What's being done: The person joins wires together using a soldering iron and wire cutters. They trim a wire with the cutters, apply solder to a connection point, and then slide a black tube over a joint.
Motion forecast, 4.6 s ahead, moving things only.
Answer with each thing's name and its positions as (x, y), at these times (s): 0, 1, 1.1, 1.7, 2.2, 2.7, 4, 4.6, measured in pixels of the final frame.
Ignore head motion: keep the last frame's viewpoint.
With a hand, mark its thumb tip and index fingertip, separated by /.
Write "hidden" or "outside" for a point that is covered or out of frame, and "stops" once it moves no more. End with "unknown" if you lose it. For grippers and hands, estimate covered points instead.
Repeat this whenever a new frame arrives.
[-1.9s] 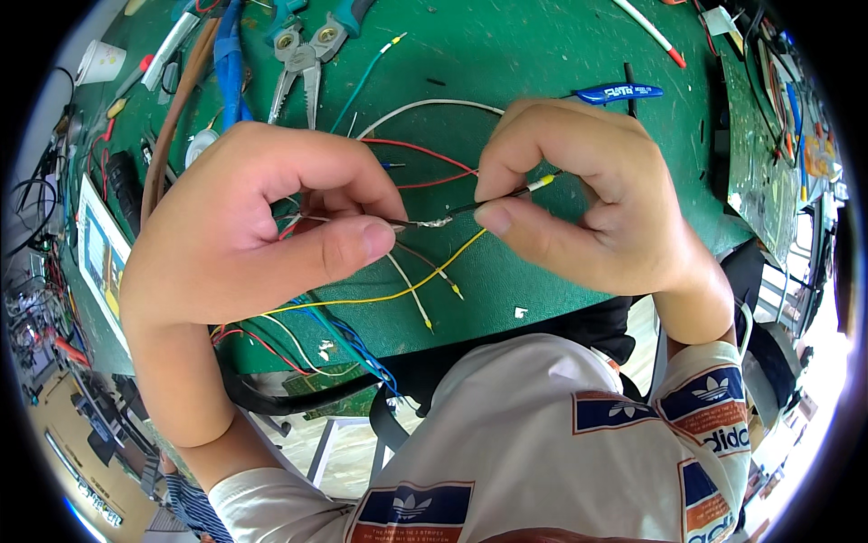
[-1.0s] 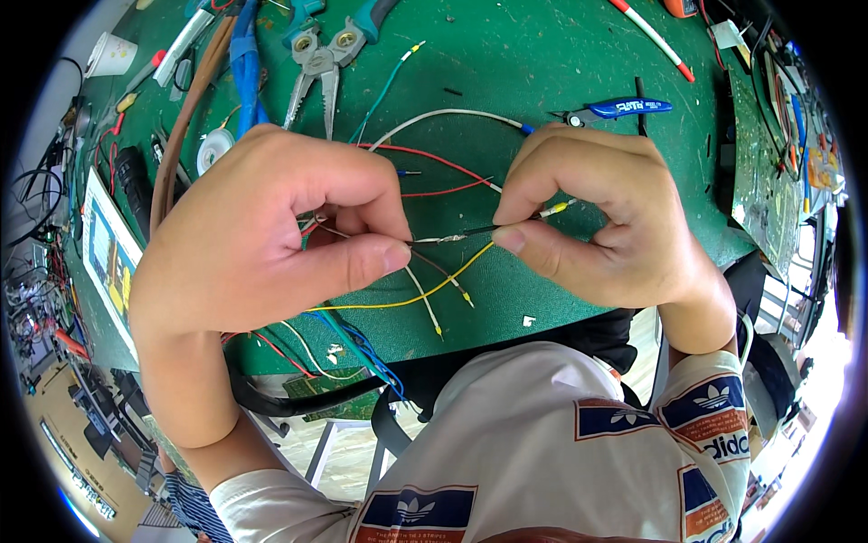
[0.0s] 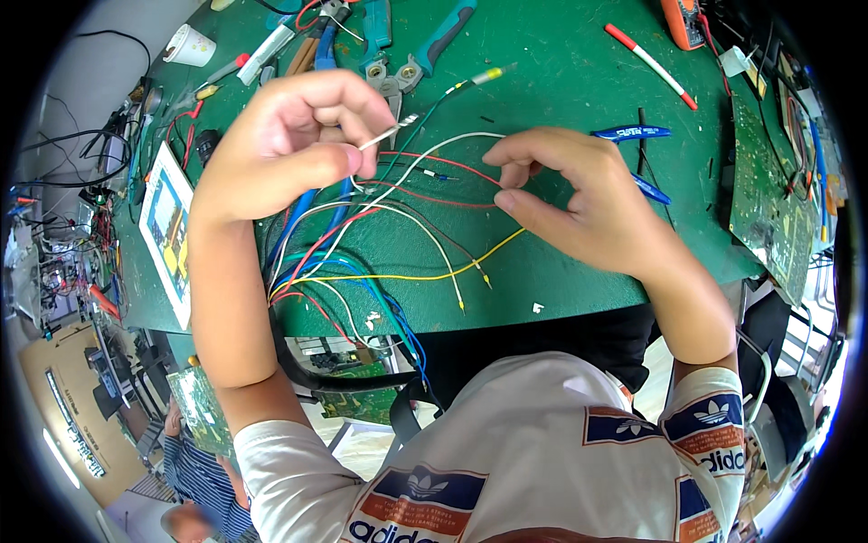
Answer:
white wire with spliced dark end: (404, 124) hidden hidden hidden (392, 206) hidden (324, 190) (357, 176)
left hand: (357, 160)/(384, 126) (331, 127)/(346, 93) (312, 147)/(326, 113) (324, 170)/(322, 173) (341, 205)/(341, 182) (350, 191)/(324, 187) (307, 197)/(308, 149) (243, 219)/(248, 193)
right hand: (506, 196)/(497, 160) (384, 178)/(376, 165) (387, 175)/(378, 165) (453, 156)/(396, 128) (423, 200)/(453, 180) (392, 199)/(406, 178) (372, 205)/(391, 194) (793, 85)/(750, 63)

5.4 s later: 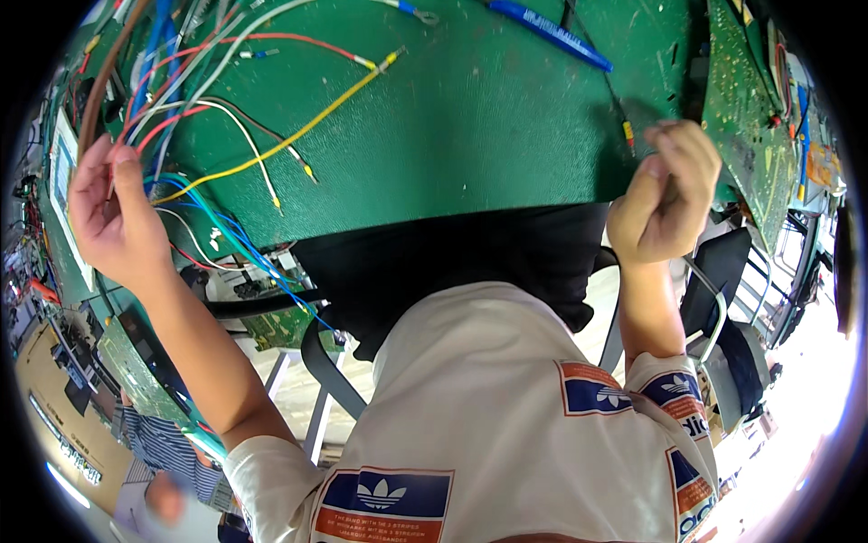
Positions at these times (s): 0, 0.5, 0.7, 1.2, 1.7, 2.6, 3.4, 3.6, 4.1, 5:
white wire with spliced dark end: (197, 57) (222, 68) (213, 78) (213, 56) (215, 33) (150, 76) (250, 70) stops
red wire with bare end: hidden hidden hidden hidden hidden (171, 23) (263, 153) (237, 189) (229, 158) (297, 85)
short dark wire with yellow and red ferrule: (608, 84) (608, 84) (608, 84) (608, 84) (608, 84) (643, 82) (458, 101) (445, 102) (455, 101) (477, 96)
left hand: (123, 146)/(106, 136) (115, 149)/(100, 151) (107, 153)/(101, 149) (109, 155)/(100, 155) (124, 167)/(112, 160) (123, 144)/(114, 121) (190, 212)/(191, 183) (196, 212)/(194, 193) (206, 211)/(205, 187) (285, 110)/(280, 83)
right hand: (653, 151)/(659, 134) (679, 170)/(692, 139) (695, 174)/(709, 153) (696, 178)/(709, 158) (691, 175)/(714, 158) (655, 126)/(669, 82) (539, 106)/(524, 84) (526, 105)/(511, 84) (526, 109)/(514, 72) (533, 110)/(535, 88)

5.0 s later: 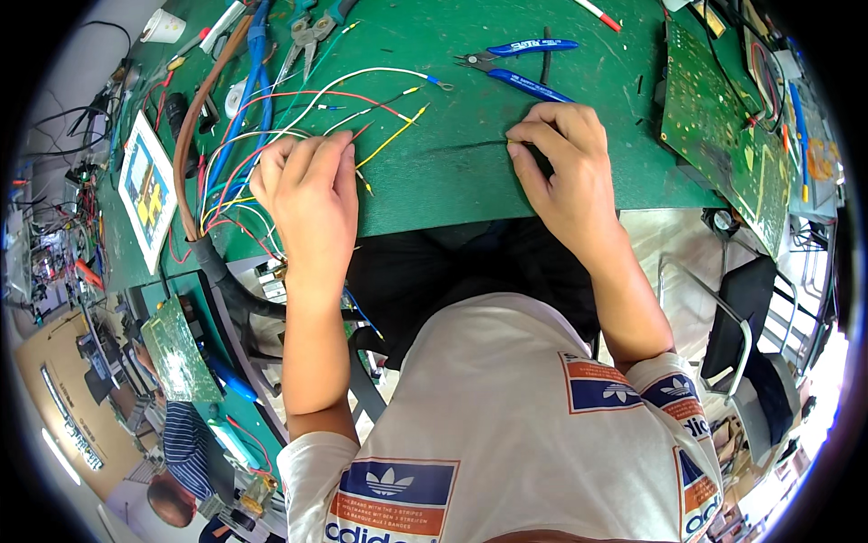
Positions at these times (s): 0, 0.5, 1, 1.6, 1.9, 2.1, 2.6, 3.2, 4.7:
red wire with bare end: (357, 136) (361, 159) (377, 173) (378, 173) (375, 171) (376, 171) (375, 170) (376, 170) (385, 161)
short dark wire with yellow and red ferrule: (477, 144) (395, 165) (394, 165) (396, 165) (395, 162) (395, 162) (394, 162) (396, 160) (404, 155)
left hand: (348, 153)/(345, 133) (349, 173)/(344, 164) (363, 183)/(362, 174) (364, 185)/(359, 177) (363, 178)/(358, 175) (362, 178)/(357, 175) (363, 178)/(357, 175) (365, 178)/(359, 175) (371, 174)/(366, 168)
right hand: (521, 151)/(518, 135) (442, 166)/(429, 129) (425, 159)/(420, 120) (430, 154)/(425, 118) (433, 155)/(426, 108) (432, 158)/(424, 108) (431, 161)/(423, 112) (435, 155)/(428, 113) (450, 141)/(430, 89)

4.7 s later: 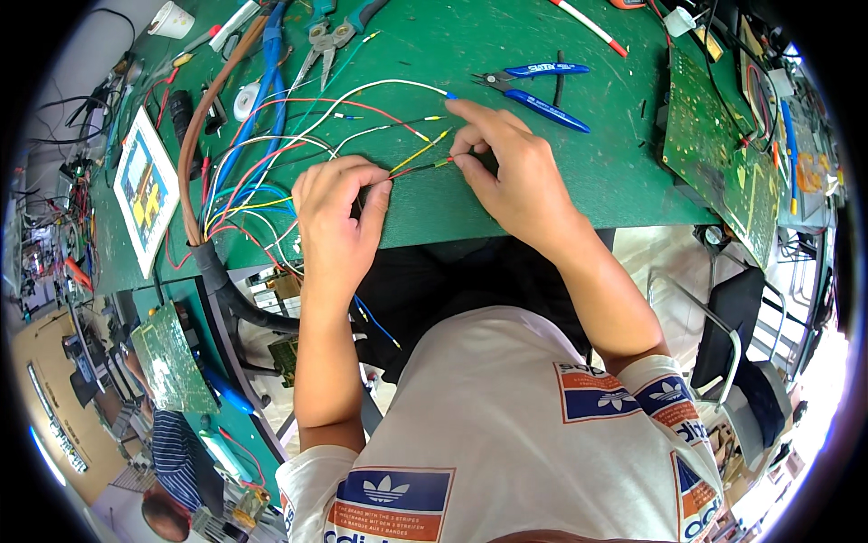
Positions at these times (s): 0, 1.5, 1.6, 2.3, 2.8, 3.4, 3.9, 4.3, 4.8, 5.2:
white wire with spliced dark end: (373, 129) (373, 129) (373, 129) (353, 131) (353, 137) (358, 137) (355, 130) (357, 130) stops
red wire with bare end: (400, 174) (364, 156) (364, 156) hidden hidden hidden hidden hidden hidden hidden
short dark wire with yellow and red ferrule: (419, 168) (402, 172) stops
black heat-shrink tube: (559, 83) (559, 83) (559, 83) (559, 83) (559, 83) (559, 83) (594, 79) (619, 77) (517, 87) (492, 97)
left hand: (385, 185)/(381, 179) (341, 156)/(343, 130) (344, 152)/(346, 127) (339, 145)/(335, 140) (339, 155)/(332, 150) (334, 164)/(329, 153) (342, 147)/(334, 137) (351, 143)/(343, 133) stops
right hand: (465, 157)/(451, 104) (462, 154)/(456, 123) (460, 152)/(455, 123) (398, 129)/(391, 109) (393, 124)/(392, 110) (394, 124)/(393, 109) (560, 87)/(584, 87) (628, 85)/(630, 73) (525, 96)/(522, 83) (500, 105)/(495, 89)

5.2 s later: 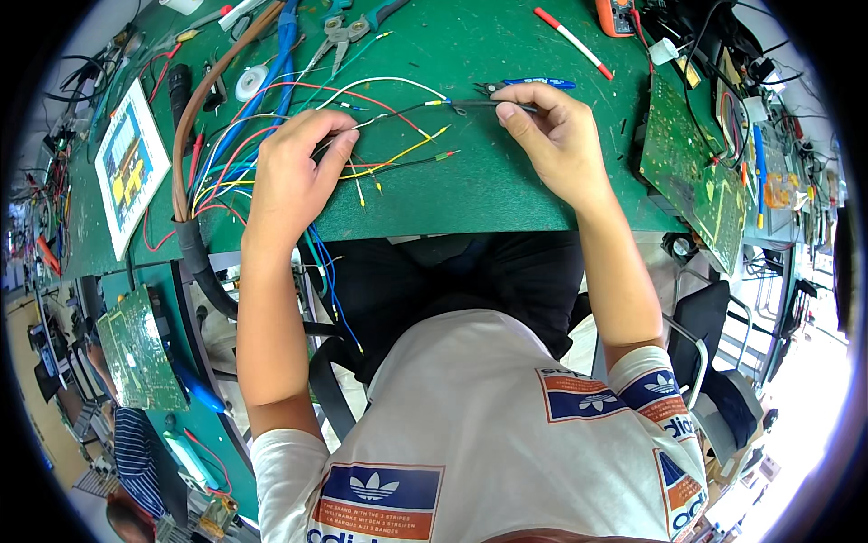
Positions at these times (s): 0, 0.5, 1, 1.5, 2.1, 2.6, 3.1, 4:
white wire with spliced dark end: (369, 122) (370, 123) (373, 123) (368, 124) (369, 126) (361, 131) (349, 132) (347, 132)
black heat-shrink tube: (494, 103) (480, 106) (435, 110) (422, 111) (417, 116) (411, 119) (395, 118) (397, 115)
left hand: (351, 136)/(346, 127) (351, 137)/(346, 129) (355, 134)/(351, 128) (354, 136)/(347, 128) (353, 137)/(350, 128) (348, 143)/(341, 129) (345, 143)/(338, 122) (341, 148)/(332, 110)
right hand: (499, 111)/(495, 98) (484, 113)/(481, 101) (436, 121)/(434, 103) (426, 118)/(426, 103) (420, 125)/(419, 112) (413, 129)/(410, 116) (409, 127)/(406, 110) (411, 126)/(410, 108)

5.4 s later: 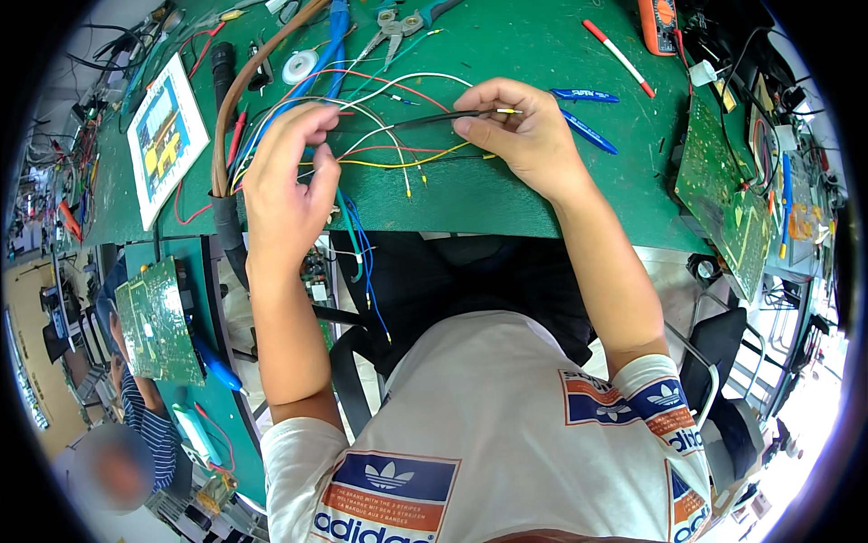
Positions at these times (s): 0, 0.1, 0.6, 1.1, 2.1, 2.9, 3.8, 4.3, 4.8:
white wire with spliced dark end: (388, 128) (387, 127) (381, 120) (382, 125) (383, 138) (423, 113) (406, 146) stops
black heat-shrink tube: (445, 115) (445, 114) (448, 111) (445, 112) (446, 119) (555, 95) (467, 187) (378, 136) (410, 130)
blue-handled wire cutters: (576, 109) (576, 109) (576, 109) (576, 109) (576, 109) (576, 109) (585, 114) (598, 85) (587, 101)
left hand: (329, 150)/(333, 109) (329, 159)/(325, 115) (332, 170)/(323, 130) (307, 178)/(293, 147) (316, 159)/(305, 138) (378, 135)/(374, 122) (451, 210)/(451, 193) (368, 158)/(376, 138) (392, 131)/(407, 99)
right hand: (455, 127)/(454, 109) (457, 125)/(455, 107) (467, 119)/(457, 103) (463, 121)/(456, 104) (462, 125)/(458, 107) (582, 103)/(581, 86) (555, 148)/(566, 123) (584, 99)/(598, 95) (576, 117)/(591, 108)

